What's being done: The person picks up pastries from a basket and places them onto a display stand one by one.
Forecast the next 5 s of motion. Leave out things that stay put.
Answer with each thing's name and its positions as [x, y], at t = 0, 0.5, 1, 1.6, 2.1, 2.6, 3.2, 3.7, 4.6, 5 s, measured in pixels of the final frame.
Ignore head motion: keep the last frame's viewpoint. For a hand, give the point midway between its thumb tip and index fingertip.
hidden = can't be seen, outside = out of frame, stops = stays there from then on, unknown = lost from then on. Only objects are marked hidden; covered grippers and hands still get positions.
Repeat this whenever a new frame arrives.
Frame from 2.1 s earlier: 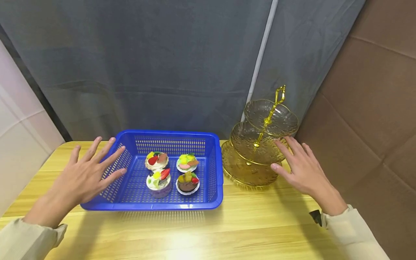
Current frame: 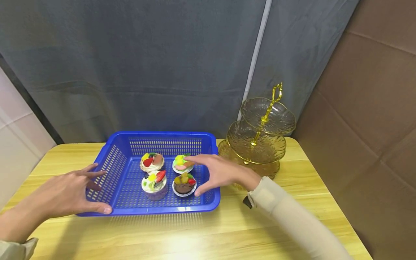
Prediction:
chocolate cupcake with fruit topping: [185, 185] [185, 185] [184, 185] [182, 187] [182, 187] [181, 182] [192, 172] [206, 161] [250, 134] [272, 123]
left hand: [101, 189] [101, 193] [101, 194] [101, 194] [101, 194] stops
right hand: [181, 176] [175, 182] [174, 186] [174, 188] [174, 187] [172, 182] [181, 172] [195, 162] [239, 135] [260, 124]

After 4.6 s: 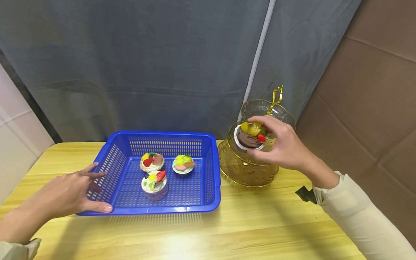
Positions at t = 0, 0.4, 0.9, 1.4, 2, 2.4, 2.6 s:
chocolate cupcake with fruit topping: [250, 136] [273, 125] [288, 119] [291, 117] [286, 114] stops
right hand: [240, 136] [261, 126] [276, 119] [278, 116] [275, 111] [283, 101] unknown

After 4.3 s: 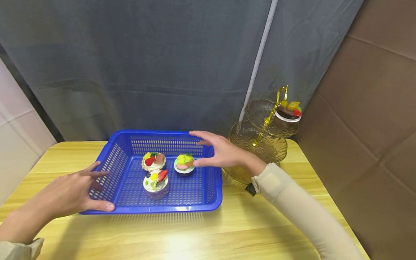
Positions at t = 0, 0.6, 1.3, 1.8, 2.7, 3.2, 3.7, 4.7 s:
cupcake with yellow, pink and green topping: [185, 164] [185, 164] [185, 164] [185, 163] [184, 165] [183, 160] [189, 154] [215, 137]
right hand: [183, 148] [175, 157] [173, 161] [171, 163] [173, 165] [173, 161] [176, 154] [203, 137]

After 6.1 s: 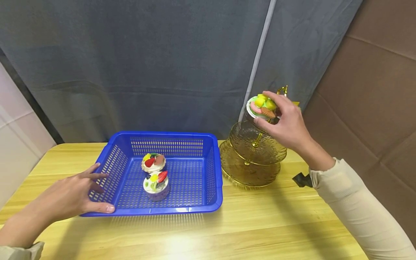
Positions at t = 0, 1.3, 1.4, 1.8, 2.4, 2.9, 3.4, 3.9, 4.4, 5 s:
right hand: [250, 106] [249, 112] [248, 113] [250, 113] [233, 119] [205, 130] [183, 142] [162, 157] [151, 169] [148, 169]

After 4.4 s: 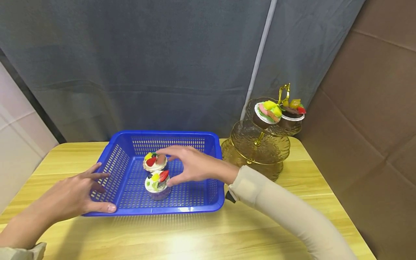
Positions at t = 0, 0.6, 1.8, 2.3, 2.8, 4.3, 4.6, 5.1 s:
white cream cake in purple cup: [158, 185] [158, 185] [158, 185] [157, 184] [157, 185] [151, 177] [153, 168] [169, 163]
right hand: [154, 168] [150, 169] [146, 177] [147, 181] [149, 185] [143, 176] [145, 167] [160, 160]

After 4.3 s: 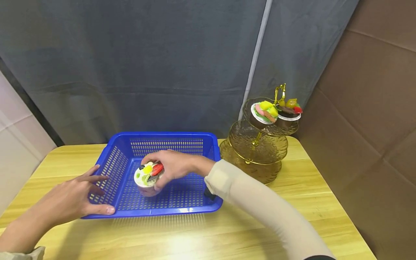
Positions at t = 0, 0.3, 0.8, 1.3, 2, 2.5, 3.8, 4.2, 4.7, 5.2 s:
white cream cake in purple cup: [149, 178] [151, 170] [167, 165] [183, 156] [218, 148] [234, 146] [255, 144] [261, 144] [271, 144] [275, 143]
right hand: [141, 178] [143, 169] [158, 162] [175, 154] [209, 146] [225, 144] [247, 143] [252, 143] [261, 143] [265, 142]

